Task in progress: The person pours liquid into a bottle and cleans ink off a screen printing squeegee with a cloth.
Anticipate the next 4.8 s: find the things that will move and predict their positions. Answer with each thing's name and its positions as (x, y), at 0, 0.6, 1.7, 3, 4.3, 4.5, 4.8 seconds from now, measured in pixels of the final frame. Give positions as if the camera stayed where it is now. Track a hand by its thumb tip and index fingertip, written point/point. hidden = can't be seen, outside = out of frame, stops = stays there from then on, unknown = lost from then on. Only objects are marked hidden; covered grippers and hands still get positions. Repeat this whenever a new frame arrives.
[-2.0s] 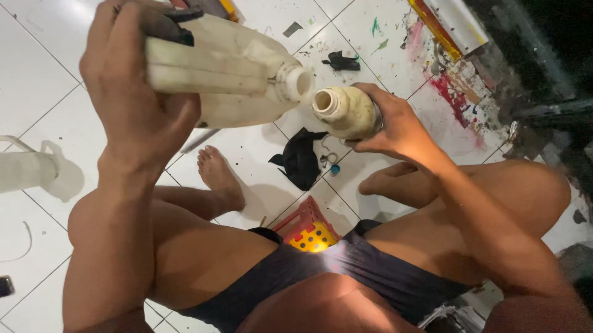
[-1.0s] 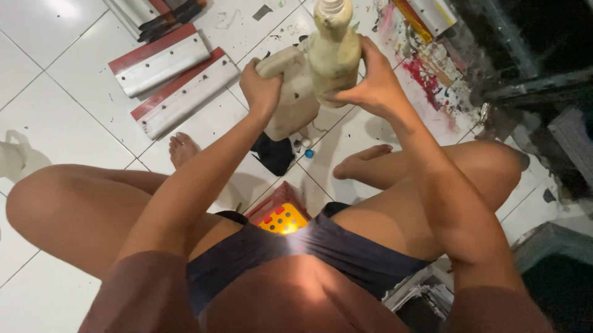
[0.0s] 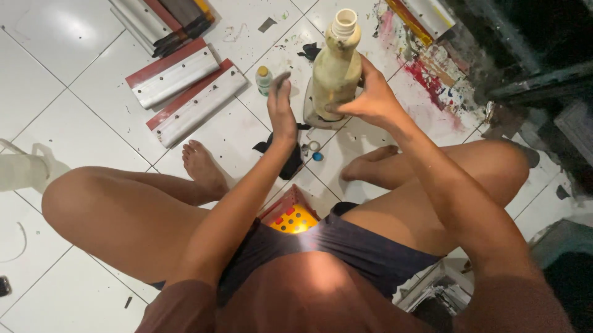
large translucent plastic jerrycan: (320, 109) (330, 87) (321, 83) (340, 39) (302, 96) (297, 86) (283, 80)
stained off-white plastic bottle: (336, 70) (202, 41) (193, 33) (290, 95) (267, 110) (250, 114) (228, 93)
left hand: (285, 82)/(289, 73) (228, 57)/(188, 11) (219, 51)/(181, 10) (291, 130)/(302, 67) (257, 156)/(262, 104) (242, 163)/(251, 100) (218, 142)/(247, 68)
right hand: (326, 108)/(339, 57) (313, 93)/(359, 85) (339, 85)/(355, 76) (363, 22)/(373, 2) (300, 136)/(295, 44) (296, 126)/(299, 46) (288, 114)/(300, 50)

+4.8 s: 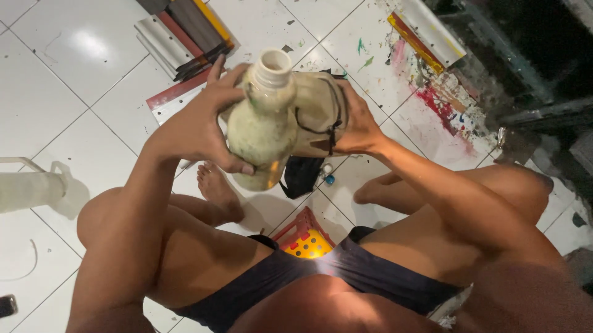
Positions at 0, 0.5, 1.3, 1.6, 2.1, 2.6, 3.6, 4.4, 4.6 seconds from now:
large translucent plastic jerrycan: (310, 113) (403, 67) (418, 113) (411, 114) (405, 123) (390, 122) (381, 121) (379, 126) (378, 126)
stained off-white plastic bottle: (262, 128) (239, 85) (287, 126) (289, 129) (288, 130) (288, 131) (287, 133) (288, 139) (287, 139)
left hand: (251, 175)/(281, 104) (250, 122)/(238, 65) (290, 153)/(285, 112) (291, 154)/(284, 110) (290, 155)/(285, 112) (288, 155)/(284, 111) (292, 155)/(285, 118) (293, 159)/(288, 126) (290, 160)/(287, 126)
right hand: (311, 143)/(326, 83) (406, 108)/(440, 55) (472, 164)/(479, 78) (449, 150)/(453, 72) (462, 159)/(457, 76) (437, 152)/(432, 87) (410, 150)/(419, 96) (403, 150)/(408, 94) (402, 150)/(406, 94)

